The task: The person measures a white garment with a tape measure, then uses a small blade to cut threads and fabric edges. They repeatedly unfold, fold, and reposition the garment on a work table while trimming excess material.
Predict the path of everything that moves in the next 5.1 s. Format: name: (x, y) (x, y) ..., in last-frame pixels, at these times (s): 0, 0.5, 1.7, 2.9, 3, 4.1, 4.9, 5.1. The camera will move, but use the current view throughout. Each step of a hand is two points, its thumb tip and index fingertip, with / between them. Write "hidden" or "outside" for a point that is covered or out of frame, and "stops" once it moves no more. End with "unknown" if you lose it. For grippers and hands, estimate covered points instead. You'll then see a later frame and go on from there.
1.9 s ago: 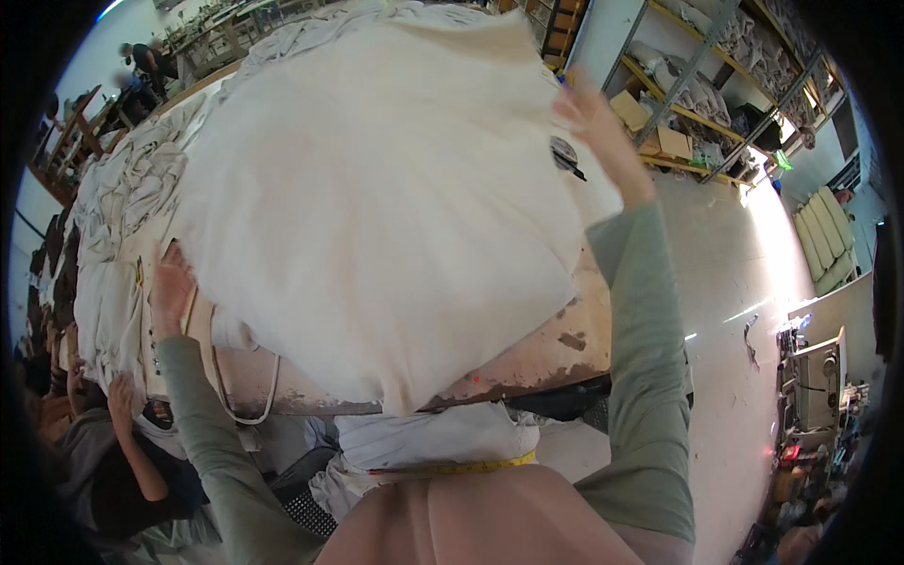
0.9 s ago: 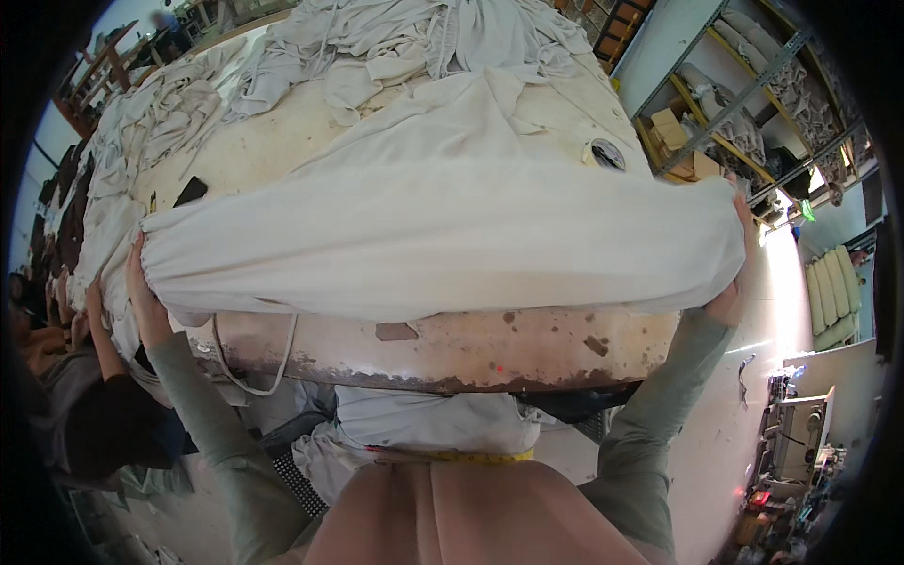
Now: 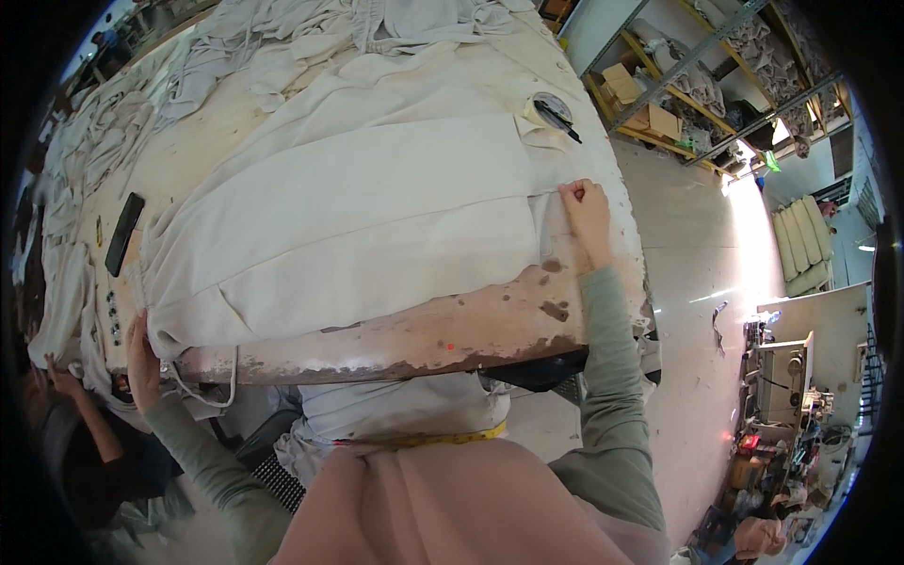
white drawstring trousers: (374, 205) (315, 216) (373, 207) (394, 215) (393, 216) (360, 189) (355, 184) (355, 181)
left hand: (137, 315)/(147, 305) (119, 307)/(125, 292) (502, 295)/(494, 260) (407, 311)/(410, 312) (407, 309)/(409, 311) (421, 245)/(427, 230) (394, 217)/(398, 205) (400, 221)/(394, 198)
right hand: (561, 183)/(576, 188) (583, 169)/(591, 164) (576, 281)/(593, 251) (540, 285)/(536, 262) (541, 281)/(536, 261) (453, 194)/(442, 186) (421, 220)/(419, 222) (416, 218)/(418, 219)

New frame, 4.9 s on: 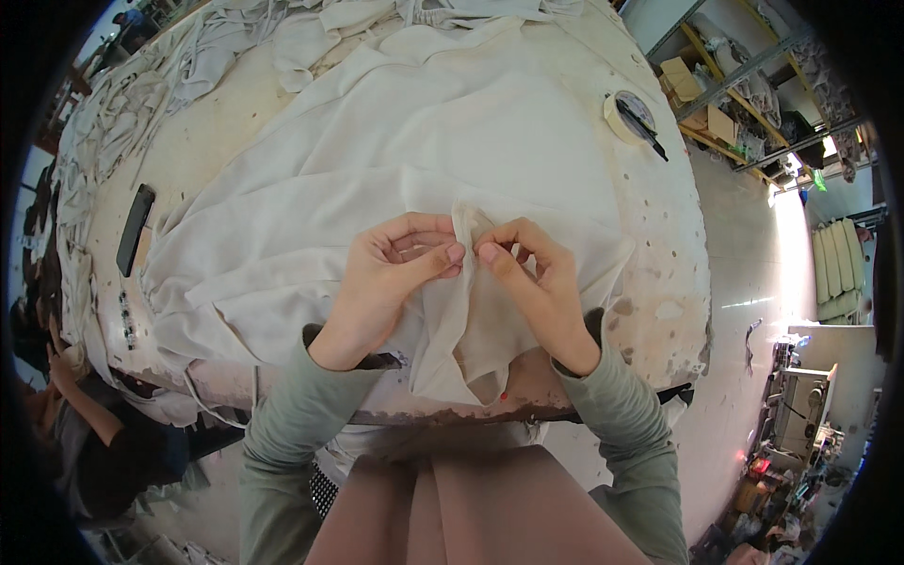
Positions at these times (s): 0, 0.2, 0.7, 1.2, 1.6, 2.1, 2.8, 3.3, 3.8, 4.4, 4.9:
white drawstring trousers: (403, 198) (402, 194) (406, 193) (411, 203) (406, 213) (373, 212) (364, 237) (360, 203) (371, 187) (370, 178) (389, 199)
left hand: (452, 247)/(457, 226) (460, 253)/(452, 217) (462, 251)/(426, 222) (482, 273)/(481, 252) (481, 285)/(497, 276) (413, 225)/(424, 207) (359, 217)/(348, 201) (360, 182)/(371, 192) (425, 226)/(431, 210) (441, 240)/(423, 202) (462, 265)/(435, 219)
right hand: (487, 253)/(482, 252) (481, 250)/(482, 247) (487, 239)/(483, 239) (505, 219)/(501, 217) (532, 203)/(516, 207) (603, 286)/(616, 278) (520, 379)/(521, 380) (515, 252)/(520, 241) (499, 267)/(512, 256) (507, 246)/(515, 231) (482, 265)/(489, 247)

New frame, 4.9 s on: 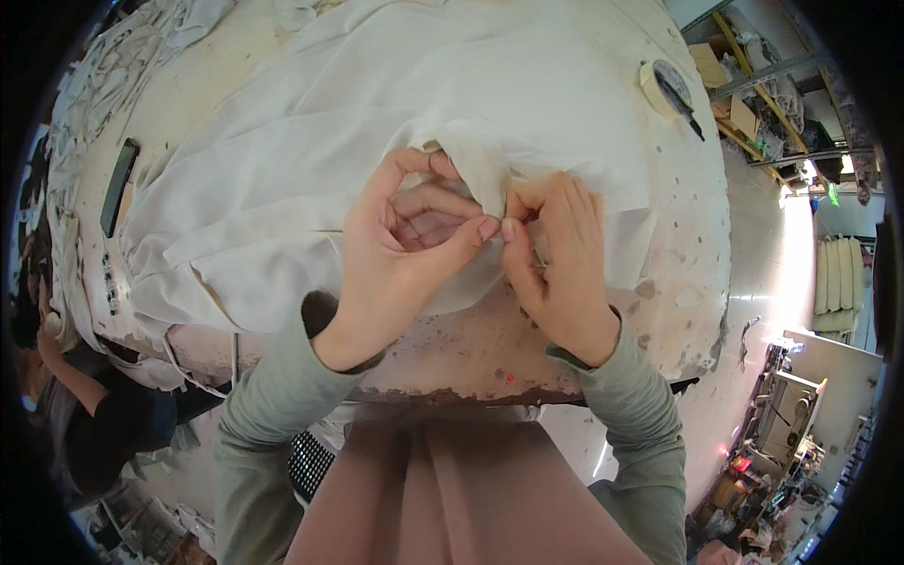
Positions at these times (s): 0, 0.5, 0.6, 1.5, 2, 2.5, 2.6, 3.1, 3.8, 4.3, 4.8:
white drawstring trousers: (395, 141) (409, 140) (411, 135) (416, 124) (386, 122) (390, 122) (394, 124) (393, 130) (379, 130) stops
black thread snips: (670, 92) (670, 92) (670, 92) (671, 77) (583, 130) (598, 192) (569, 204) (588, 181) (537, 223) (531, 224) (575, 242)
left hand: (480, 226)/(450, 168) (474, 211)/(461, 168) (468, 205)/(464, 171) (471, 202)/(478, 178) (411, 162)/(407, 137) (451, 194)/(441, 159) (455, 202)/(445, 164) (471, 227)/(470, 174) (460, 201)/(460, 150) (465, 205)/(465, 158) (475, 225)/(466, 169)
right hand: (502, 228)/(514, 206) (518, 195)/(523, 183) (518, 186)/(523, 176) (693, 84)/(697, 86) (631, 173)/(563, 134) (532, 183)/(526, 168) (517, 193)/(515, 171) (543, 189)/(536, 171) (512, 226)/(533, 196) (514, 226)/(536, 195) (514, 225)/(526, 193)

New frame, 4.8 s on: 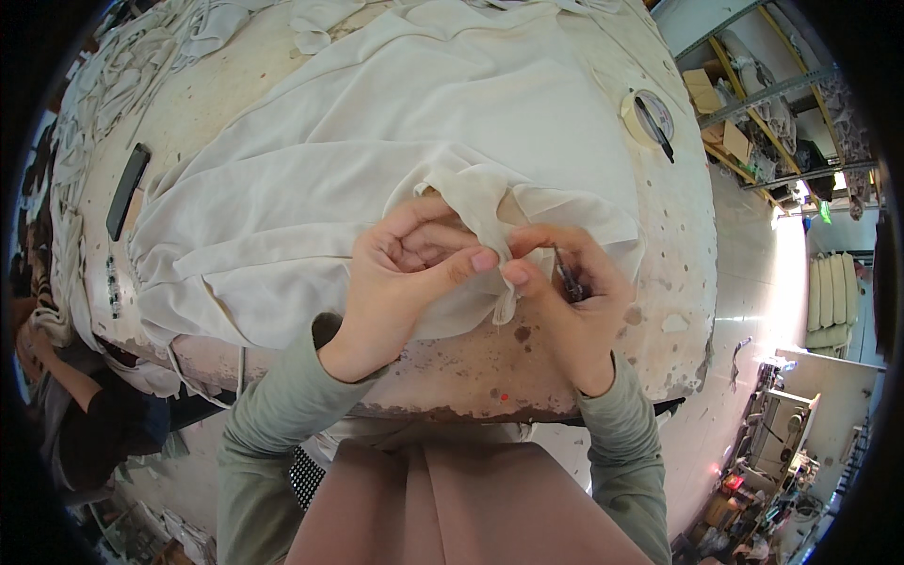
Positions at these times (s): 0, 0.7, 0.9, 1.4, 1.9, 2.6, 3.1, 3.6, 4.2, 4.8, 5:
white drawstring trousers: (398, 169) (408, 172) (408, 172) (413, 169) (413, 170) (410, 171) (413, 171) (425, 169) (419, 173) (416, 173) (412, 172)
black thread snips: (566, 275) (558, 302) (532, 299) (584, 252) (542, 282) (533, 301) (532, 314) (592, 272) (557, 317) (564, 292) (587, 228)
left hand: (479, 260)/(471, 207) (468, 247)/(473, 230) (472, 255)/(479, 245) (485, 260)/(495, 253) (490, 276)/(491, 268) (488, 281)/(488, 270) (481, 282)/(487, 275) (494, 294)/(493, 279) (485, 270)/(489, 266) (488, 273)/(494, 266) (479, 260)/(486, 249)
right hand: (513, 260)/(525, 232) (532, 285)/(530, 246) (523, 290)/(525, 252) (535, 250)/(547, 249) (503, 277)/(516, 241) (502, 267)/(512, 254) (521, 293)/(523, 255) (543, 270)/(541, 254) (523, 296)/(526, 259) (521, 272)/(533, 236) (547, 253)/(570, 214)

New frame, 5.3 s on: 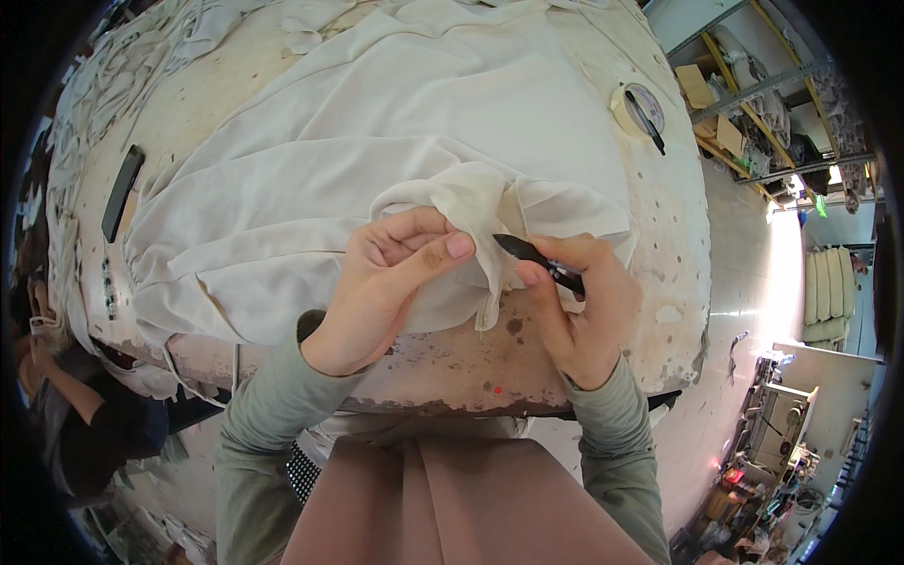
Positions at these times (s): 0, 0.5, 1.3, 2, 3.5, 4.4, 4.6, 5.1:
white drawstring trousers: (391, 165) (395, 165) (402, 163) (398, 163) (396, 164) (409, 173) (399, 201) (365, 227)
black thread snips: (541, 264) (531, 264) (562, 262) (567, 242) (551, 257) (641, 117) stops
left hand: (461, 241)/(470, 236) (467, 246)/(470, 243) (484, 273)/(486, 269) (472, 257)/(479, 260) (475, 264)/(470, 258) (401, 216)/(427, 204) (393, 282)/(422, 249) (401, 379)/(402, 302)
right hand: (515, 268)/(539, 241) (508, 266)/(534, 242) (501, 275)/(513, 248) (528, 240)/(530, 223) (505, 259)/(512, 242) (636, 120)/(648, 112) (629, 112)/(641, 106) (498, 388)/(447, 357)

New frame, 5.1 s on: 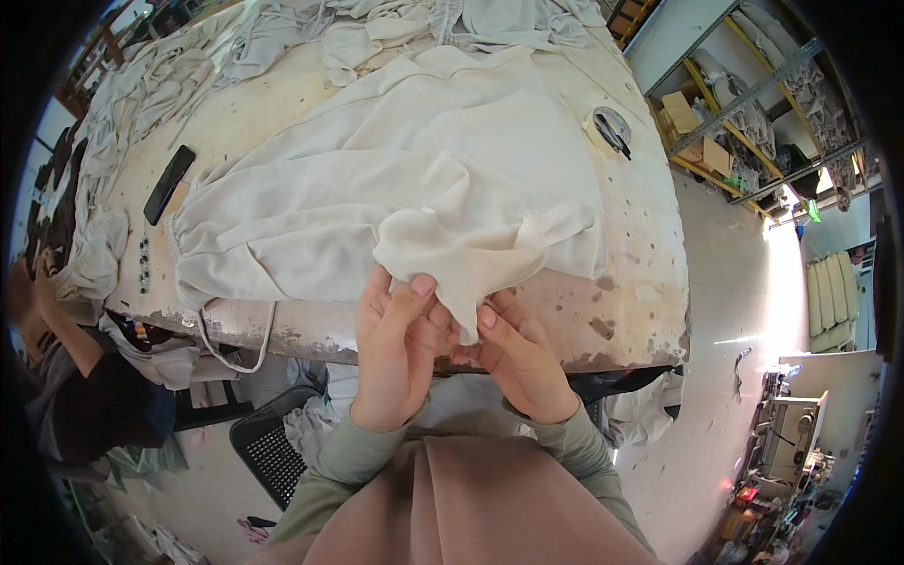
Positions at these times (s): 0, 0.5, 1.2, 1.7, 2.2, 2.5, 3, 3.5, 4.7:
white drawstring trousers: (403, 184) (441, 203) (429, 196) (429, 152) (427, 148) (435, 171) (383, 202) (367, 227) (448, 258)
left hand: (421, 277)/(423, 237) (378, 289)/(420, 279) (401, 266)/(457, 257) (589, 186)/(588, 163) (597, 249)/(603, 128) (450, 227)/(470, 185) (212, 269)/(211, 246) (210, 328)/(207, 311) (202, 291)/(198, 285)
right hand: (492, 305)/(453, 295) (589, 331)/(595, 312) (626, 316)/(629, 308) (564, 339)/(600, 297) (554, 344)/(591, 299) (711, 257)/(709, 245) (641, 245)/(639, 229) (660, 305)/(666, 298) (608, 306)/(615, 285)

